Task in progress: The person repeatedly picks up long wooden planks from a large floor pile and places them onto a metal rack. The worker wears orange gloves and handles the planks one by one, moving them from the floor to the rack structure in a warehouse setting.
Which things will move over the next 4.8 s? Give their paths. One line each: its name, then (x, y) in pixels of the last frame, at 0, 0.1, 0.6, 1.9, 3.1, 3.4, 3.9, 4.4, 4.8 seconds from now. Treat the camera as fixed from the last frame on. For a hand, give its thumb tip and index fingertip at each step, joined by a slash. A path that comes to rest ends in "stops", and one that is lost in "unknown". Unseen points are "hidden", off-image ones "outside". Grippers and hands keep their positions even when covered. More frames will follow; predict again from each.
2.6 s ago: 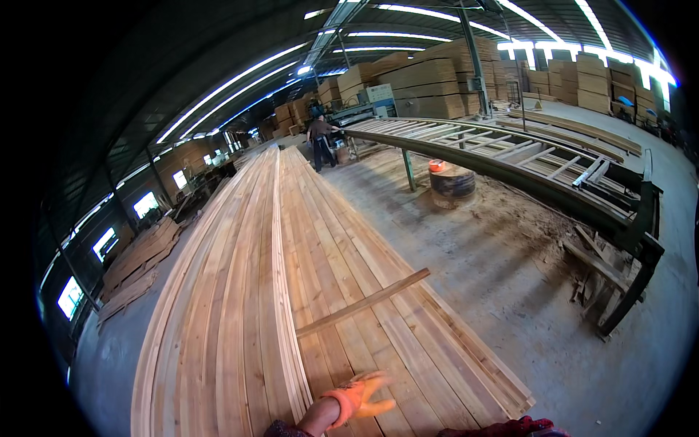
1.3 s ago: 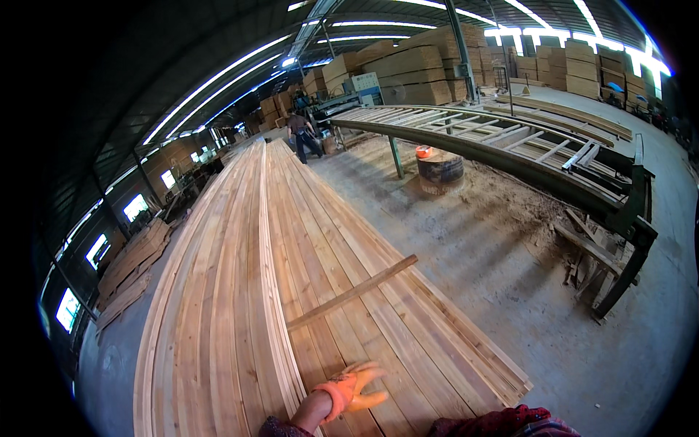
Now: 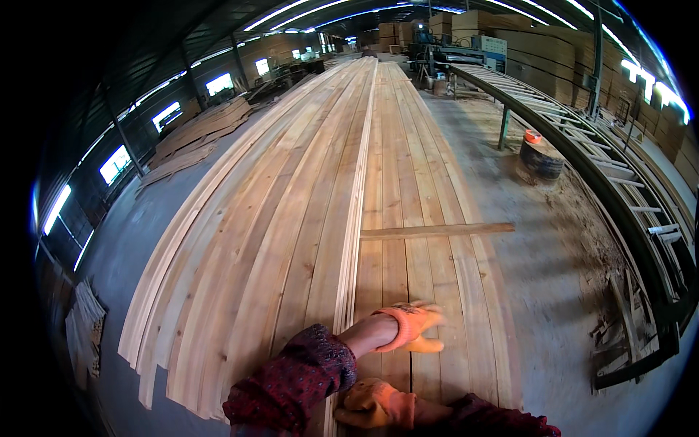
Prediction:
bundle of long wooden planks: (356, 208) (356, 208) (356, 208) (356, 208) (356, 208) (355, 223) (307, 236) (261, 234) (261, 248)
left hand: (437, 347)/(440, 319) (438, 347)/(441, 319) (441, 347)/(441, 321) (433, 348)/(440, 321) (435, 338)/(437, 312) (294, 412)/(289, 372) (207, 393)/(194, 355) (201, 391)/(188, 360) (170, 384)/(162, 351)
right hand: (340, 416)/(361, 413) (341, 416)/(361, 413) (340, 416)/(363, 412) (339, 417)/(365, 413) (338, 407)/(352, 410) (339, 398)/(357, 402) (350, 394)/(359, 401) outside (365, 428)/(365, 418)

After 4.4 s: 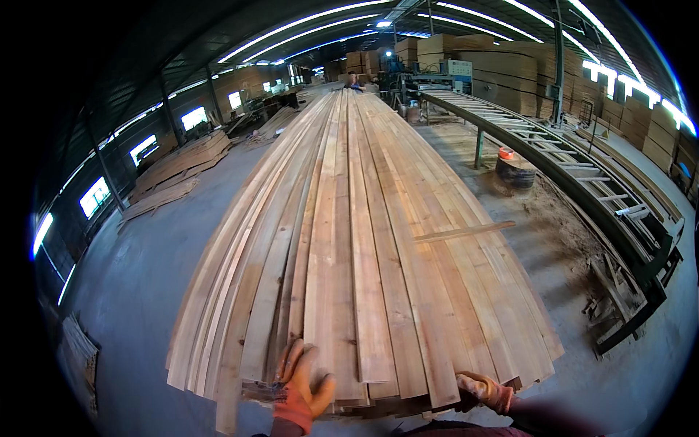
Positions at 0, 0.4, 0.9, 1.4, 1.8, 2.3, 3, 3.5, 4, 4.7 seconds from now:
bundle of long wooden planks: (363, 235) (362, 247) (328, 254) (285, 245) (289, 252) (320, 265) (325, 267) (325, 250) (336, 252) (521, 243)
left hand: (328, 380)/(312, 352) (300, 381)/(278, 352) (340, 404)/(338, 388) outside/(299, 408) (291, 407)/(278, 382) (333, 431)/(304, 389) (293, 425)/(310, 416) outside/(355, 413) (347, 424)/(375, 433) (578, 340)/(580, 346)
right hand: (462, 379)/(451, 386) (470, 359)/(463, 358) (347, 387)/(343, 372) (329, 372)/(325, 371) (301, 378)/(310, 379) (368, 410)/(383, 382) (337, 428)/(356, 387) (349, 416)/(364, 394) (361, 412)/(366, 401) (609, 310)/(581, 322)

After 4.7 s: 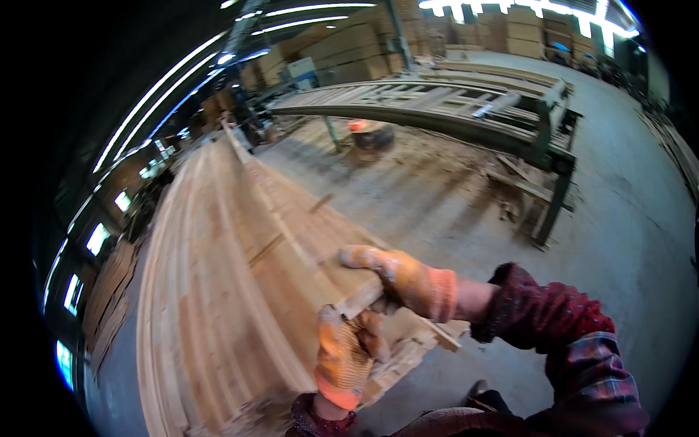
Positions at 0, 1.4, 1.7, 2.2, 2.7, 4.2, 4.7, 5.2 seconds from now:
bundle of long wooden planks: (286, 224) (451, 92) (443, 80) (424, 83) (420, 90) (416, 91) hidden hidden
left hand: (316, 308)/(362, 304) (467, 119)/(474, 125) (456, 93)/(462, 101) (454, 99)/(459, 106) (454, 109)/(457, 115) (457, 166)/(458, 167) (510, 198)/(505, 206) (588, 376)/(581, 388)
right hand: (349, 253)/(338, 279) (502, 112)/(498, 117) (486, 95)/(482, 101) (476, 100)/(474, 102) (473, 105)/(474, 106) (469, 117)/(473, 113) (483, 164)/(480, 164) (463, 280)/(453, 286)

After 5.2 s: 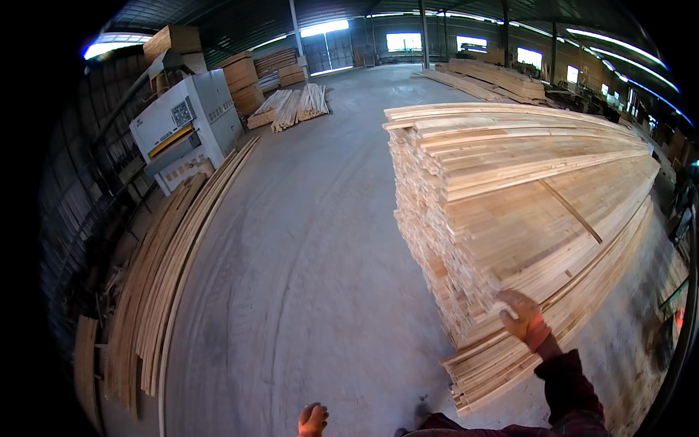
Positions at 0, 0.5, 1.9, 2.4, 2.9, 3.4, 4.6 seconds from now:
bundle of long wooden planks: hidden hidden (481, 101) (474, 106) (461, 91) (457, 95) (466, 91)
left hand: (328, 412)/(323, 407) (338, 311)/(339, 307) (426, 117)/(432, 103) (419, 140)/(429, 123) (416, 133)/(430, 123) (419, 131)/(430, 119) (421, 124)/(434, 118)
right hand: (507, 314)/(504, 300) (464, 232)/(468, 229) (456, 179)/(483, 198) (437, 147)/(459, 149) (422, 144)/(445, 140) (427, 130)/(446, 129) (437, 118)/(438, 122)

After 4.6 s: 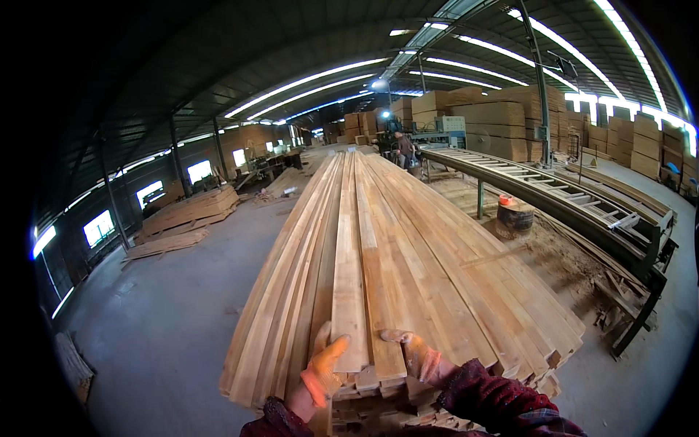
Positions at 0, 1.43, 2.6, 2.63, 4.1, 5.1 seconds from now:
bundle of long wooden planks: (358, 251) (382, 256) (386, 256) (384, 257) (417, 252) (419, 247)
left hand: (359, 368)/(349, 337) (406, 361)/(403, 354) (399, 388)/(374, 362) (400, 378)/(375, 356) (429, 347)/(384, 339) (424, 372)/(388, 355)
right hand: (380, 333)/(367, 337) (434, 326)/(420, 335) (430, 331)/(410, 335) (429, 331)/(406, 335) (429, 328)/(415, 339) (435, 332)/(412, 343)

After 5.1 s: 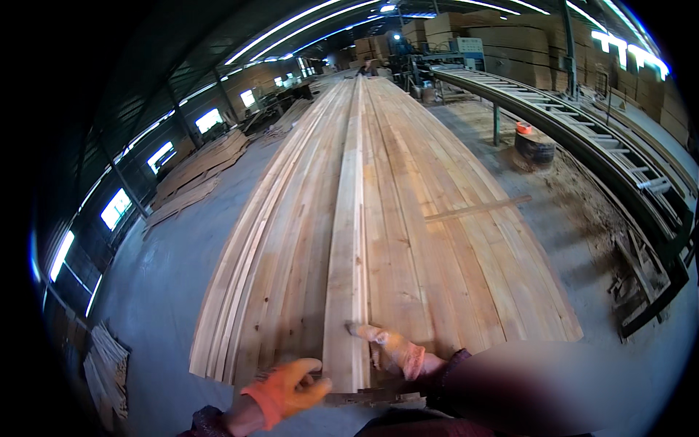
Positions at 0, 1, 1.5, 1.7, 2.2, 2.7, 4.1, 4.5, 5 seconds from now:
bundle of long wooden planks: (351, 213) (336, 208) (337, 208) (331, 213) (333, 209) (325, 206) (324, 207) (314, 216) (313, 227)
long knotty wooden plank: hidden (225, 228) (213, 217) (220, 224) (294, 198) (322, 206) (322, 208) (312, 216) (312, 227)
left hand: (323, 386)/(301, 352) (208, 370)/(190, 307) (176, 352)/(172, 290) (194, 350)/(188, 287) (301, 302)/(288, 260) (354, 324)/(333, 284) (255, 366)/(260, 342) (228, 356)/(221, 333) (315, 405)/(325, 392)
right hand: (366, 326)/(346, 330) (360, 325)/(348, 329) (348, 326)/(341, 332) (343, 327)/(339, 332) (350, 327)/(345, 332) (379, 307)/(352, 337) (349, 342)/(337, 348) (345, 349)/(340, 349) (324, 366)/(330, 361)

